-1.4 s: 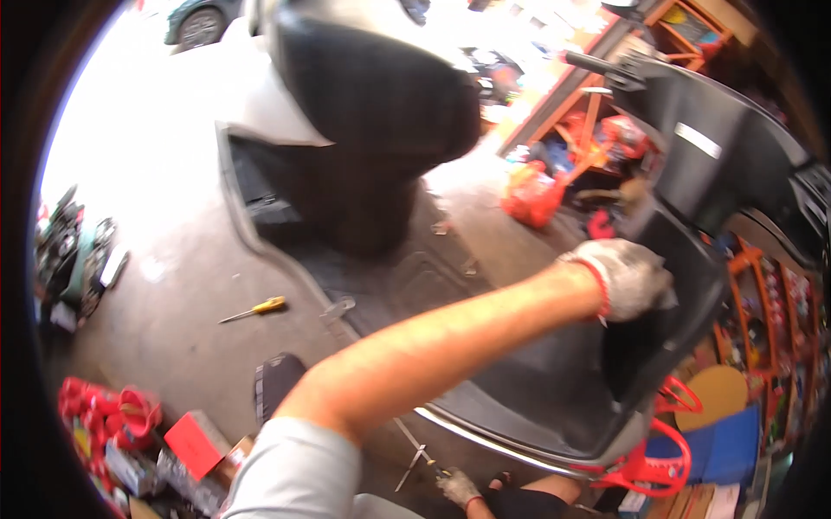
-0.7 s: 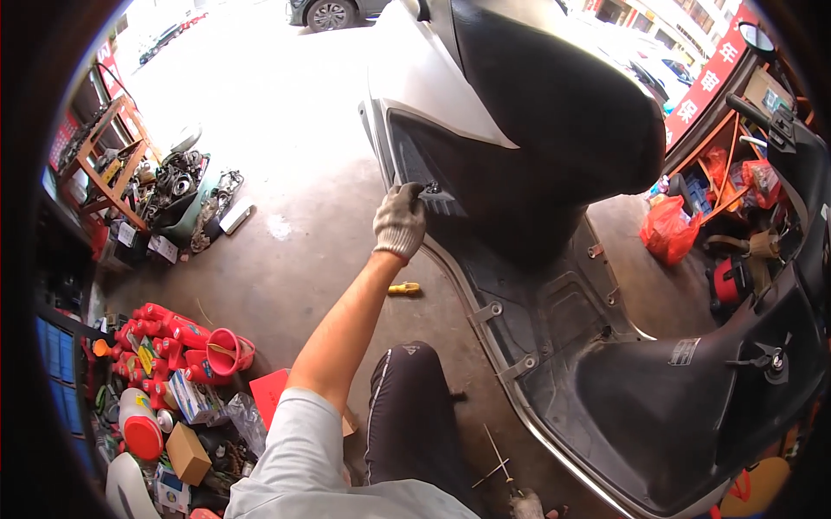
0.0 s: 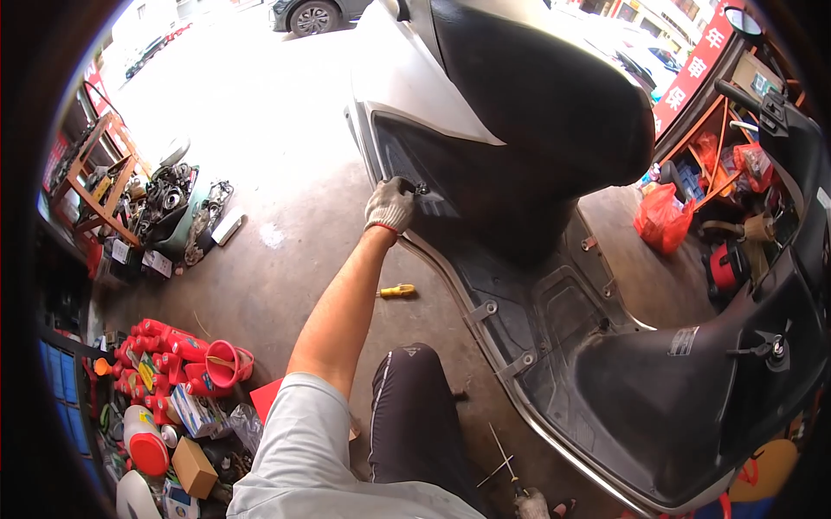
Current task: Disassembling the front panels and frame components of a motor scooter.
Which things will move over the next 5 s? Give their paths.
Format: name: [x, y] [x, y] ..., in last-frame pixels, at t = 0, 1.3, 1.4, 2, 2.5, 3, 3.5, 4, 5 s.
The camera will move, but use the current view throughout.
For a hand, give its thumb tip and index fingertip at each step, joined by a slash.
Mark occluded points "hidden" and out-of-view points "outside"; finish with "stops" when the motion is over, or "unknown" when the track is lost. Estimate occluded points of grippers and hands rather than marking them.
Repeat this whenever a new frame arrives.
long screwdriver with black and yellow handle: [509, 468] [513, 468] [511, 467] [511, 467] [508, 469] [505, 469] [506, 471] [508, 471] [488, 469]
left hand: [411, 190]/[411, 186] [420, 182]/[417, 183] [420, 182]/[414, 184] [404, 178]/[402, 177] [419, 182]/[420, 181] [424, 185]/[426, 182] [432, 182]/[431, 183] [440, 179]/[432, 181] [401, 177]/[408, 170]
right hand: [526, 493]/[519, 491] [525, 492]/[522, 489] [526, 493]/[523, 490] [522, 494]/[516, 491] [527, 491]/[518, 494] [522, 495]/[515, 496] [511, 501]/[506, 501] [515, 499]/[511, 498] [504, 504]/[509, 499]

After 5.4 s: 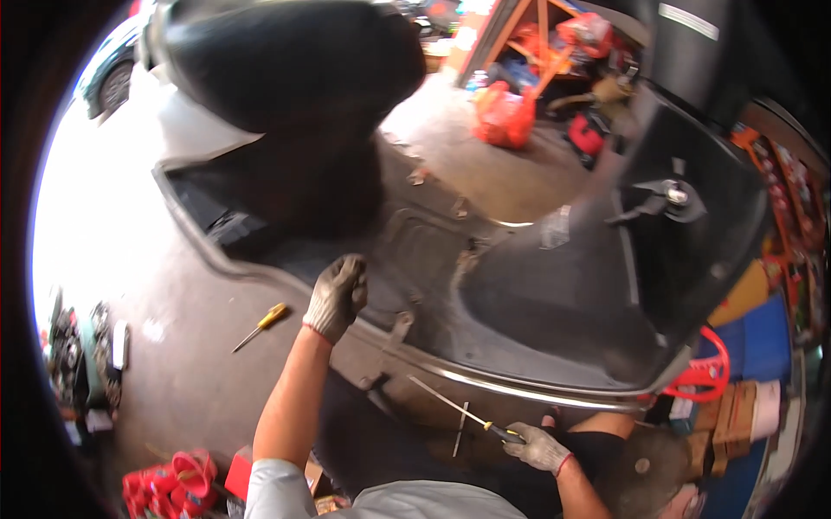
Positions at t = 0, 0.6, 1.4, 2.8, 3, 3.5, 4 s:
long screwdriver with black and yellow handle: [475, 419] [562, 387] [624, 378] [625, 391] [633, 390] [642, 391] [650, 388]
left hand: [356, 257]/[364, 263] [405, 285]/[405, 285] [438, 317]/[436, 315] [564, 381]/[571, 370] [569, 381]/[574, 368] [618, 389]/[609, 373] [663, 382]/[651, 355]
right hand: [508, 446]/[509, 436] [601, 444]/[602, 410] [678, 412]/[657, 379] [660, 414]/[662, 393] [666, 412]/[669, 391] [669, 405]/[679, 395] [676, 412]/[679, 399]

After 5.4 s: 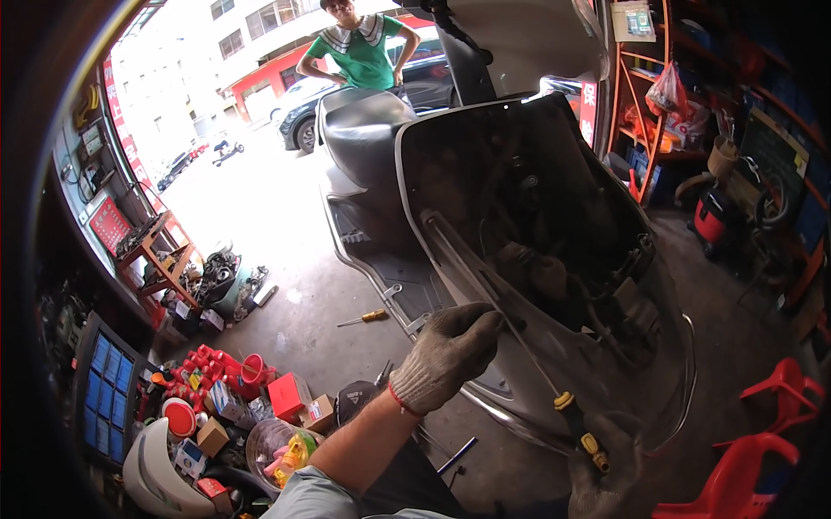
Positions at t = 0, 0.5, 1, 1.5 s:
right hand: [576, 454]/[592, 421] [586, 462]/[607, 416] [607, 455]/[599, 419] [610, 469]/[615, 410]

